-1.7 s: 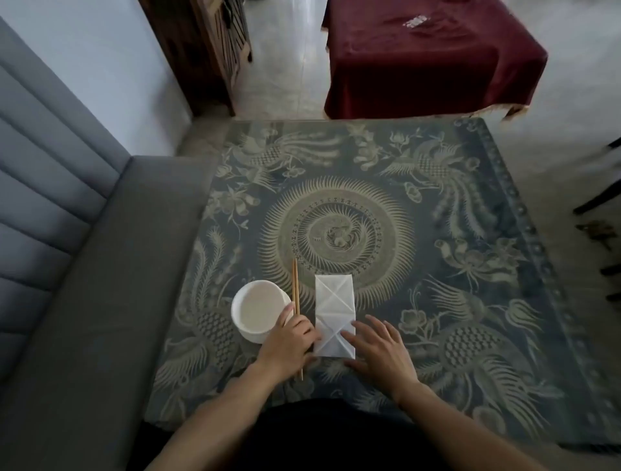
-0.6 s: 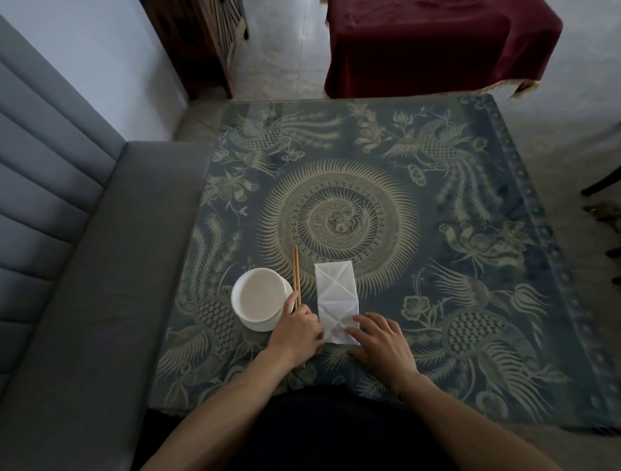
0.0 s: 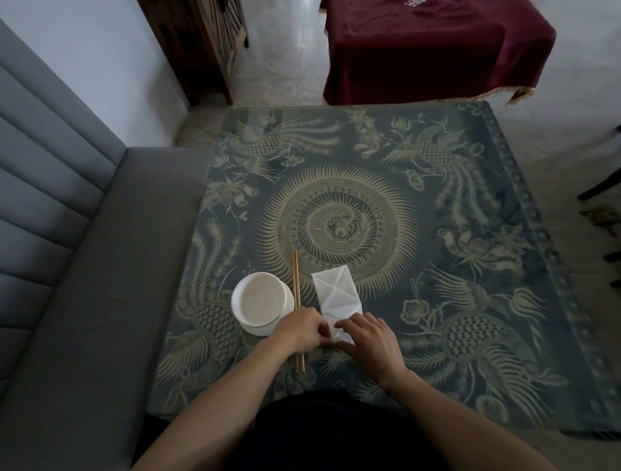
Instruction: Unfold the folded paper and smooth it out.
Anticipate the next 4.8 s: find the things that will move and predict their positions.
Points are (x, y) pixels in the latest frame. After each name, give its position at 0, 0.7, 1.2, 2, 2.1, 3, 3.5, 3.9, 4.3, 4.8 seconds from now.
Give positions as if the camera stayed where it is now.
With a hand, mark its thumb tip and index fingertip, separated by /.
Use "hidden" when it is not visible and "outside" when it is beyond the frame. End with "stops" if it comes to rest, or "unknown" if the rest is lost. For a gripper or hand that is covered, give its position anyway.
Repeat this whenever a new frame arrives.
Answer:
white creased paper: (338, 302) (338, 307) (342, 309) (359, 307) (360, 307) (358, 310) (357, 309) (359, 308) stops
left hand: (336, 339)/(330, 337) (323, 339)/(329, 333) (323, 343)/(331, 329) (319, 342)/(335, 327) (319, 341)/(335, 326) (359, 330)/(352, 282) (340, 347)/(341, 279) (334, 347)/(341, 274) (341, 337)/(342, 266) (356, 304)/(354, 280)
right hand: (337, 348)/(340, 330) (347, 332)/(342, 322) (367, 319)/(366, 313) (401, 334)/(405, 343) (401, 337)/(405, 346) (361, 328)/(365, 278) (378, 352)/(382, 280) (379, 351)/(393, 279) (373, 335)/(394, 275) (366, 306)/(365, 281)

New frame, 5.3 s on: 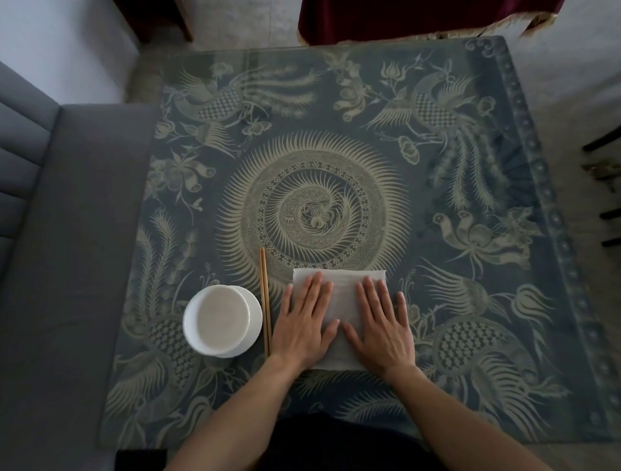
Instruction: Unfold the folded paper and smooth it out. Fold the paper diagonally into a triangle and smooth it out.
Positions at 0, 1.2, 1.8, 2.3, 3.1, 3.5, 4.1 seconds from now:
left hand: (333, 318)/(322, 281) (339, 310)/(329, 276) (335, 342)/(321, 305) (331, 319)/(314, 283) (300, 267)/(297, 270) (307, 275)/(304, 276) (330, 293)/(329, 294)
right hand: (345, 321)/(365, 286) (350, 317)/(363, 282) (356, 346)/(381, 311) (367, 350)/(380, 314) (359, 374)/(352, 341) (359, 374)/(353, 343) (341, 359)/(337, 323)

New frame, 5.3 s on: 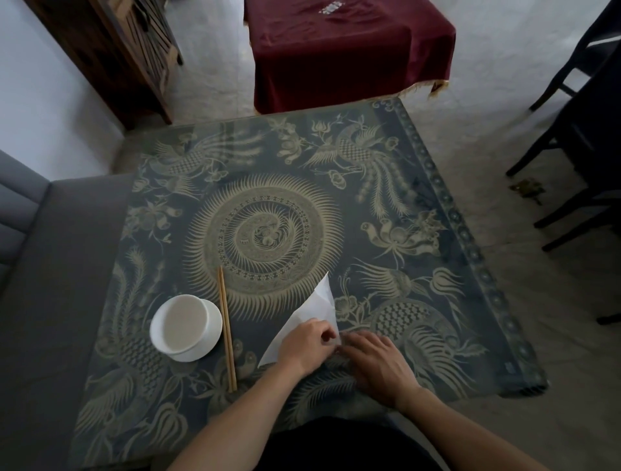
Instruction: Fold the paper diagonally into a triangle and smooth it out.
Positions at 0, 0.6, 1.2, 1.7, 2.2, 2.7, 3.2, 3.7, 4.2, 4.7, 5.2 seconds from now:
white creased paper: (312, 316) (314, 328) stops
left hand: (338, 340)/(334, 336) (282, 375)/(285, 359) (279, 373)/(284, 360) (279, 371)/(284, 355) (291, 380)/(294, 339) (289, 381)/(288, 339) (299, 367)/(291, 332) (299, 368)/(290, 330) (302, 372)/(292, 336) (286, 381)/(274, 347) (290, 383)/(278, 347)
right hand: (353, 360)/(344, 347) (318, 268)/(326, 276) (324, 271)/(327, 275) (326, 282)/(329, 268) (320, 355)/(322, 320) (329, 354)/(328, 318) (305, 334)/(307, 304) (329, 301)/(337, 272) (312, 356)/(318, 320) (324, 359)/(334, 324) (320, 374)/(327, 335)

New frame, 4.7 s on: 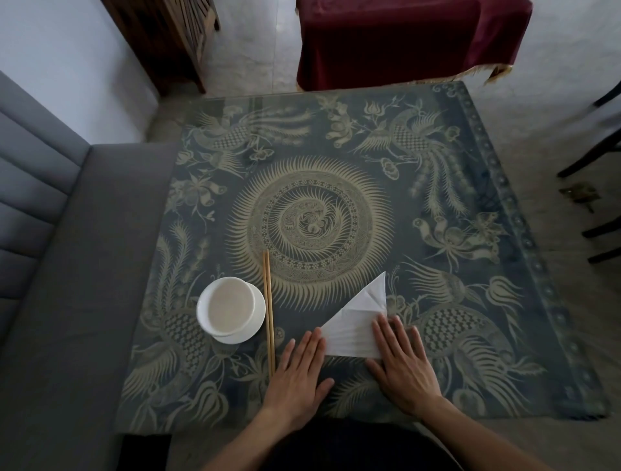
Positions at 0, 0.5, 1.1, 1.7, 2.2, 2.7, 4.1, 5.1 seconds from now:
white creased paper: (358, 324) (358, 325) (359, 322) (356, 326) (362, 322) (374, 310) (360, 326) (363, 322)
left hand: (328, 376)/(316, 339) (332, 378)/(320, 340) (356, 308)/(353, 293) (381, 269)/(380, 271) (391, 271)/(389, 271) (397, 265)/(396, 261) (330, 342)/(334, 335) (369, 348)/(360, 308)
right hand: (369, 358)/(380, 323) (363, 373)/(372, 333) (374, 372)/(374, 338) (361, 385)/(356, 353) (362, 375)/(358, 348) (375, 351)/(374, 331) (373, 368)/(383, 329) (366, 348)/(372, 311)

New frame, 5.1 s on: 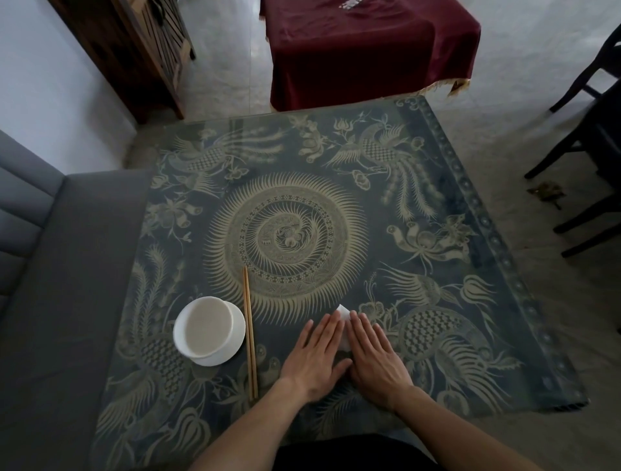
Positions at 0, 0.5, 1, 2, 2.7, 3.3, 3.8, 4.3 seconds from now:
left hand: (350, 357)/(339, 317) (332, 362)/(325, 326) (348, 341)/(343, 306) (351, 364)/(344, 325) (319, 387)/(313, 351) (344, 350)/(337, 313) (346, 353)/(336, 313) (320, 374)/(311, 337)
right hand: (347, 356)/(352, 319) (355, 366)/(363, 329) (347, 347)/(352, 314) (362, 366)/(364, 328) (355, 370)/(357, 329) (344, 351)/(348, 312) (343, 353)/(349, 314) (380, 373)/(384, 336)

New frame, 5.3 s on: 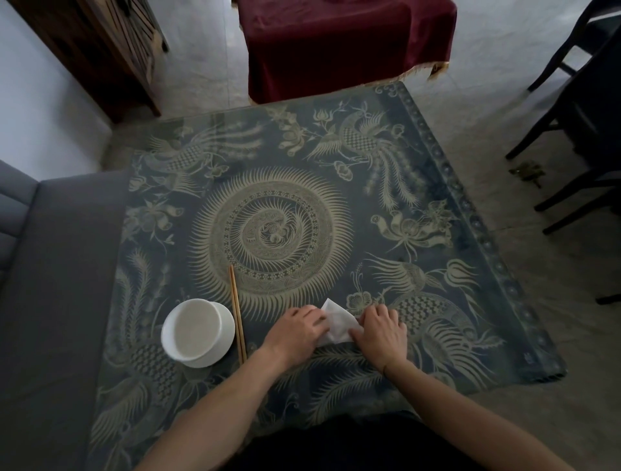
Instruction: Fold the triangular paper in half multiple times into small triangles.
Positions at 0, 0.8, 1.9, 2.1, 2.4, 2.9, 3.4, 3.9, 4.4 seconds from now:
white creased paper: (336, 323) (334, 321) (327, 328) stops
left hand: (317, 329)/(326, 320) (325, 359)/(331, 328) (309, 345)/(322, 322) (308, 348)/(323, 322) (306, 350)/(322, 322) (310, 346)/(322, 321) (325, 357)/(324, 318) (316, 364)/(325, 320) (316, 355)/(328, 317)
right hand: (354, 325)/(363, 319) (354, 303)/(357, 299) (334, 348)/(336, 336) (333, 357)/(336, 342) (330, 368)/(336, 353) (339, 355)/(338, 326) (330, 364)/(334, 322) (340, 366)/(334, 326) (336, 370)/(326, 334)

